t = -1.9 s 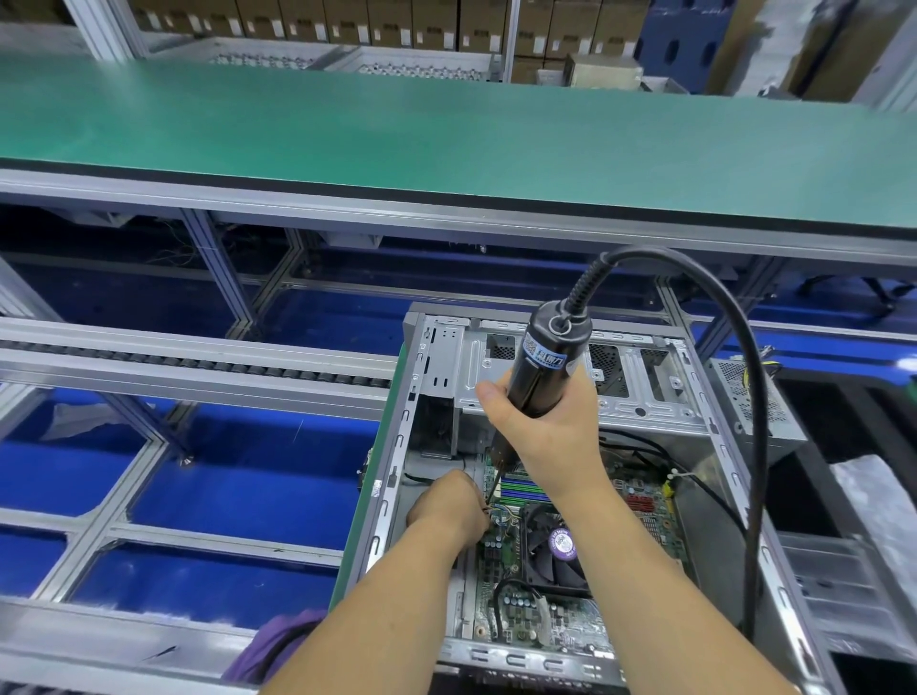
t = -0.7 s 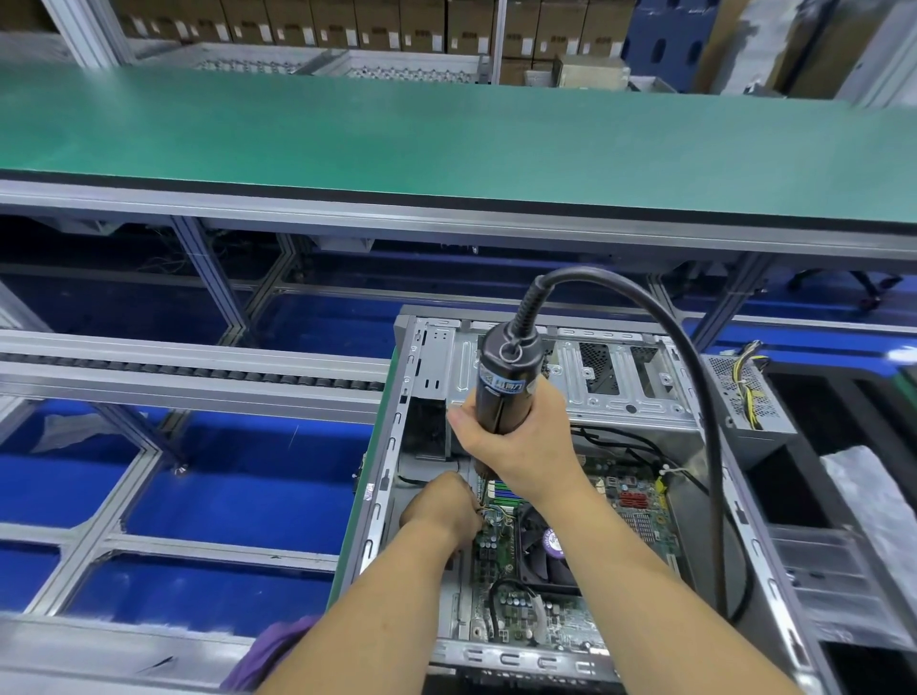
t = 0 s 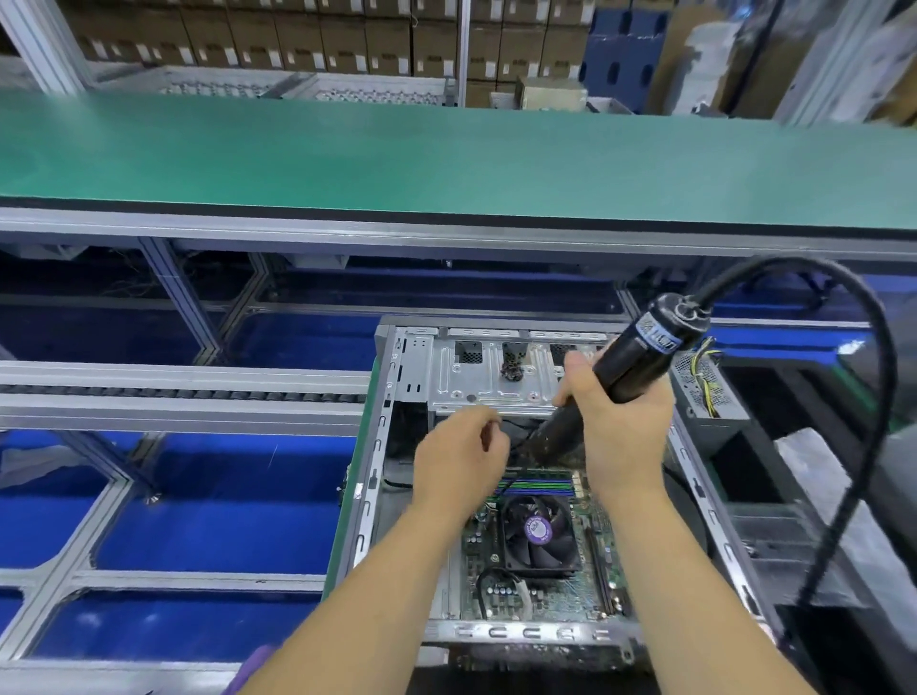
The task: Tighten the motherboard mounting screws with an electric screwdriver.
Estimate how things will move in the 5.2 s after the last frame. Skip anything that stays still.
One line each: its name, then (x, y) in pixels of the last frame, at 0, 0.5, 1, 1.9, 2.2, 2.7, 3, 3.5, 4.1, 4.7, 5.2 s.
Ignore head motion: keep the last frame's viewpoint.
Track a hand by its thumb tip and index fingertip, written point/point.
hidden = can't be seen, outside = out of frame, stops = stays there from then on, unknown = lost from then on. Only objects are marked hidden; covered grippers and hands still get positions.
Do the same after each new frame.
black corded electric screwdriver: (619, 375) (681, 379) (659, 377) (704, 374) (799, 369) (823, 356) (828, 351) (812, 354) (782, 351) (791, 348) (792, 345)
left hand: (492, 428)/(498, 432) (498, 367)/(512, 356) (492, 380)/(496, 383) (556, 410)/(565, 409) (572, 441)/(583, 442) (569, 473)/(576, 471) (568, 470)/(571, 468) (564, 468)/(576, 471) (574, 476)/(577, 475) stops
right hand: (570, 356)/(575, 376) (634, 352)/(649, 370) (610, 351)/(619, 369) (658, 343)/(667, 365) (757, 327)/(772, 352) (781, 320)/(786, 346) (785, 307)/(793, 336) (764, 322)/(776, 342) (710, 337)/(719, 344) (722, 332)/(728, 347) (723, 329)/(730, 345)

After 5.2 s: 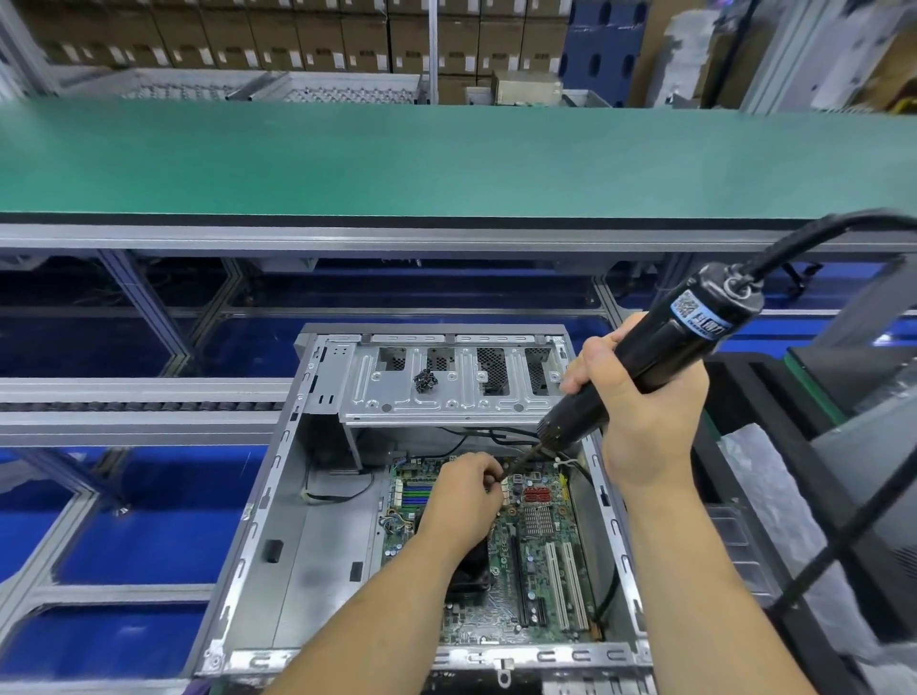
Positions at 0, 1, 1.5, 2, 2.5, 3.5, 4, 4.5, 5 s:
black corded electric screwdriver: (651, 354) (665, 354) (621, 364) (602, 379) (595, 383) (582, 393) (567, 391) (581, 393) (618, 379)
left hand: (493, 482)/(502, 478) (507, 480)/(505, 483) (509, 490)/(505, 486) (493, 499)/(479, 467) (493, 501)/(478, 471) (494, 503)/(481, 466) (493, 504)/(479, 466) (494, 503)/(481, 464) (430, 383)/(433, 381)
right hand: (586, 337)/(593, 354) (599, 339)/(604, 353) (554, 358)/(571, 373) (547, 374)/(563, 389) (542, 380)/(561, 390) (527, 391)/(544, 396) (518, 396)/(530, 406) (525, 390)/(545, 400) (557, 368)/(577, 384)

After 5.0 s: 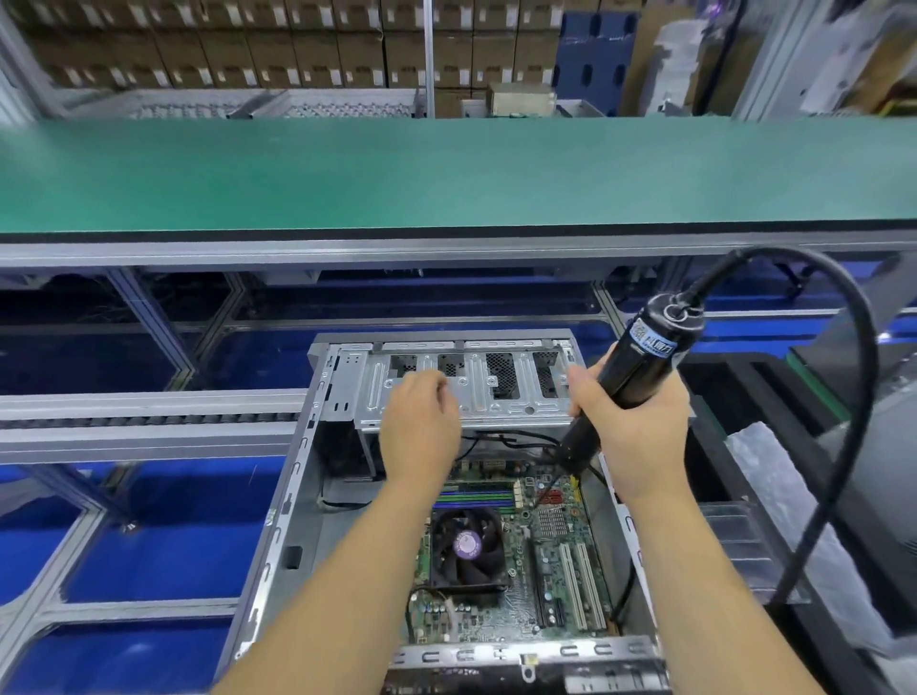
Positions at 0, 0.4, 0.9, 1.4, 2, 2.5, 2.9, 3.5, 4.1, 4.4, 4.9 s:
black corded electric screwdriver: (630, 378) (611, 381) (607, 382) (650, 364) (696, 341) (689, 346) (669, 347) (643, 369) (605, 390) stops
left hand: (443, 389)/(445, 387) (420, 376)/(436, 379) (419, 376)/(425, 393) (510, 473)/(511, 470) (508, 475)/(511, 474) (505, 479)/(508, 478) (508, 482)/(516, 483) (551, 500)/(552, 491) (519, 519)/(504, 517) stops
right hand: (571, 369)/(590, 385) (552, 372)/(572, 392) (547, 373)/(566, 387) (592, 345)/(600, 364) (635, 308)/(658, 326) (627, 319)/(651, 334) (601, 333)/(615, 341) (575, 367)/(598, 383) (549, 396)/(577, 399) stops

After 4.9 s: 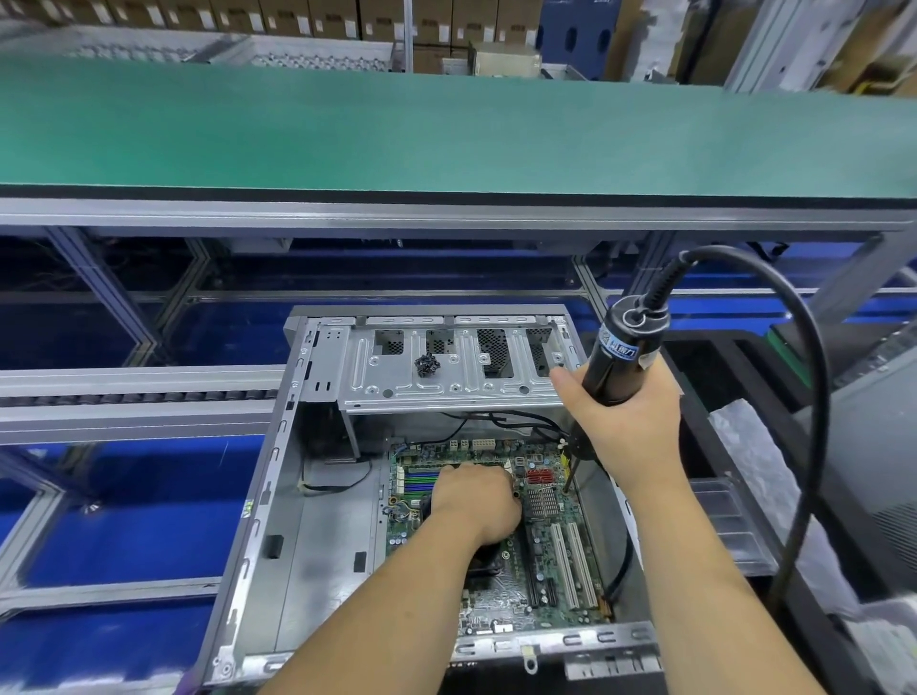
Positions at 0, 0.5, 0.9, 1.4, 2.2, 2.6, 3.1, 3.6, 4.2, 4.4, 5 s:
left hand: (506, 495)/(493, 499) (504, 498)/(495, 499) (503, 502)/(496, 500) (517, 462)/(507, 472) (406, 370)/(427, 378) (408, 370)/(426, 373) (423, 366)/(433, 370) (423, 368)/(437, 360) (481, 457)/(485, 461) (464, 466)/(470, 467) (414, 348)/(423, 347)
right hand: (559, 373)/(585, 374) (555, 379)/(577, 384) (554, 381)/(576, 377) (546, 378)/(569, 383) (559, 368)/(576, 367) (557, 364)/(575, 369) (552, 361)/(575, 370) (561, 357)/(580, 371) (563, 355)/(579, 371) (565, 354)/(580, 373) (574, 354)/(588, 378)

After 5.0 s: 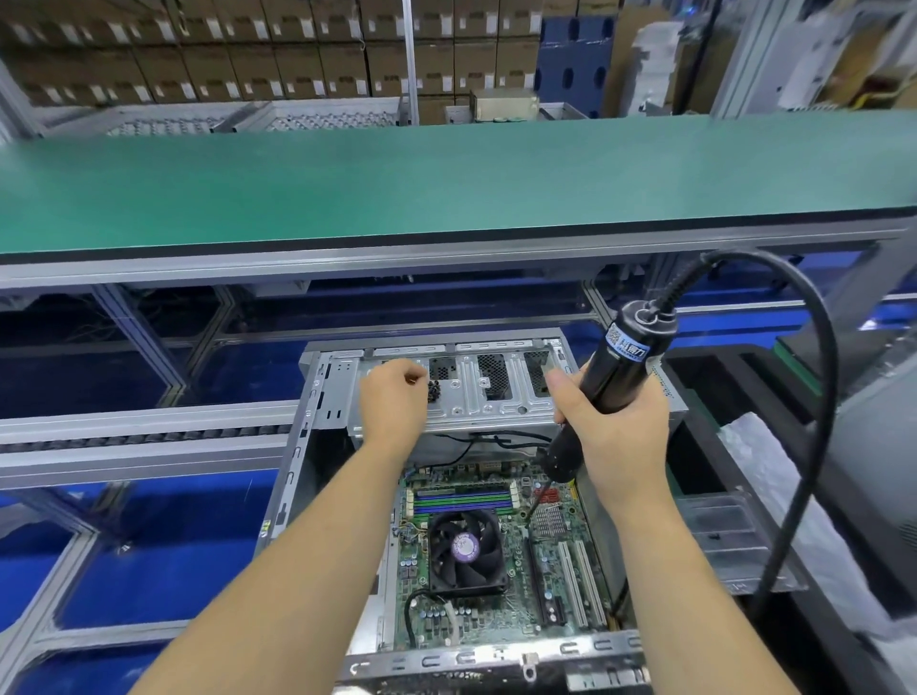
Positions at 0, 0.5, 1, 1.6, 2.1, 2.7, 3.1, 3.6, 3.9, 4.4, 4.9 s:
black corded electric screwdriver: (612, 384) (606, 396) (529, 462) (465, 486) (441, 487) (382, 424) (368, 418) (403, 406) (430, 384) (669, 411) (819, 422)
left hand: (417, 377)/(426, 375) (443, 463)/(443, 469) (441, 501)/(449, 487) (443, 505)/(455, 484) (439, 503)/(451, 482) (409, 505)/(424, 486) (396, 514)/(408, 514) (430, 495)/(444, 477) (423, 443)/(426, 437) (435, 386)/(435, 372) (572, 416)/(581, 405)
right hand: (553, 373)/(574, 396) (574, 336)/(591, 358) (584, 330)/(598, 352) (570, 332)/(584, 352) (564, 336)/(578, 357) (416, 366)/(447, 373) (391, 378)/(423, 387) (471, 329)/(492, 342) (561, 296)/(591, 317) (694, 323)/(712, 345) (706, 340)/(723, 354)

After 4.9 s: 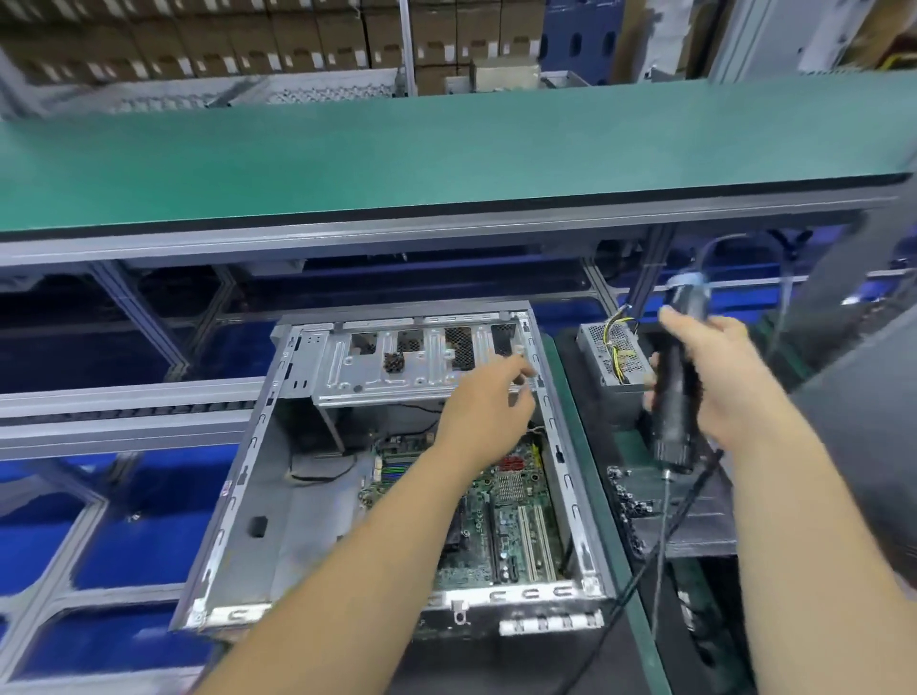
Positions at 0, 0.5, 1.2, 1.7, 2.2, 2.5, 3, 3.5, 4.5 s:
black corded electric screwdriver: (679, 375) (589, 453) (528, 566) stops
open desktop computer case with motherboard: (408, 467) (408, 467) (410, 466) (372, 452) (352, 454) (360, 446) (365, 455) (357, 452) (379, 419)
left hand: (525, 386)/(536, 375) (522, 414)/(532, 399) (430, 424)/(425, 436) (394, 469)/(392, 488) (397, 476)/(389, 497) (429, 461)/(432, 487) (320, 426)/(322, 360) (287, 454)/(310, 363) (294, 415)/(226, 402)
right hand: (652, 310)/(674, 324) (551, 471)/(569, 460) (576, 462)/(577, 493) (507, 399)/(526, 421) (396, 485)/(419, 522) (456, 446)/(493, 478) (337, 538)/(382, 589) (382, 529)/(434, 553) (418, 486)/(456, 515)

